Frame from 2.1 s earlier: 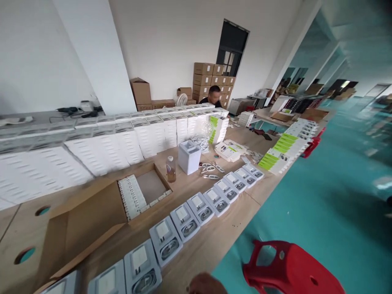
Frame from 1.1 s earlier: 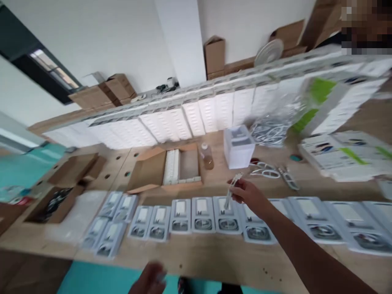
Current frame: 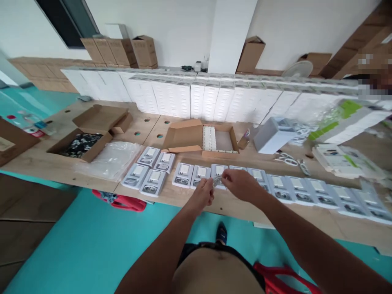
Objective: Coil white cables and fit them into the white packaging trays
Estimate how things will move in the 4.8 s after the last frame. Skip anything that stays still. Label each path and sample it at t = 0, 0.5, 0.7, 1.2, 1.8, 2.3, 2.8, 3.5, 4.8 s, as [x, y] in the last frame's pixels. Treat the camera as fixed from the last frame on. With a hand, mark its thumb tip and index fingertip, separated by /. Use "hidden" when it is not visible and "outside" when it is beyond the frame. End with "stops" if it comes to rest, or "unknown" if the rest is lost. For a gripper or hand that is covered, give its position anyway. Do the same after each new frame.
coiled white cable: [217, 180] [227, 183] [225, 186] [232, 180] [226, 184] [225, 182] [223, 206] [158, 166] hidden
left hand: [213, 177]/[210, 185] [224, 177]/[224, 188] [224, 176]/[226, 189] [235, 182]/[227, 178] [224, 184]/[224, 190] [226, 182]/[223, 188] [225, 204]/[224, 208] [155, 179]/[157, 168] unknown
right hand: [222, 179]/[224, 183] [228, 177]/[229, 183] [228, 181]/[225, 186] [241, 176]/[234, 177] [235, 178]/[233, 182] [231, 182]/[232, 177] [229, 204]/[227, 207] [162, 169]/[160, 171] [250, 182]/[247, 179]

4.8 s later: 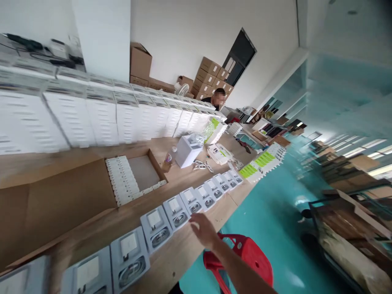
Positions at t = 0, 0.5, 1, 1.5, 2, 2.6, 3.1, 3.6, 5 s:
coiled white cable: [209, 168] [207, 167] [168, 252] outside outside outside outside outside outside
right hand: [194, 224]/[190, 220] [211, 168]/[212, 168] outside outside outside outside outside unknown

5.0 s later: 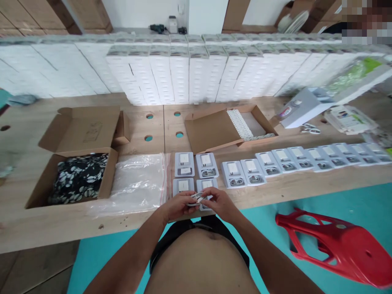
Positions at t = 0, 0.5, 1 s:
coiled white cable: [197, 199] [201, 198] [187, 171]
left hand: [199, 201]/[199, 201] [202, 203]/[203, 204] [182, 180]/[186, 171]
right hand: [203, 199]/[202, 196] [207, 199]/[205, 194] [191, 172]/[188, 173]

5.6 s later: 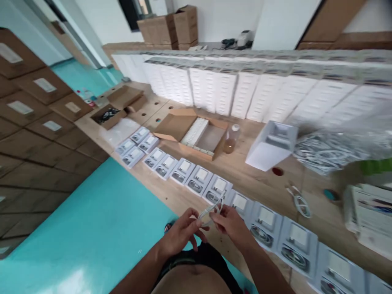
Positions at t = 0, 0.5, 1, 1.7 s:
coiled white cable: [210, 212] [110, 220] [72, 199] [92, 141]
left hand: [199, 220]/[199, 223] [96, 221]/[101, 236] [71, 195]/[81, 201] [87, 143]/[94, 141]
right hand: [211, 211]/[214, 216] [122, 215]/[125, 211] [67, 191]/[73, 194] [97, 138]/[100, 135]

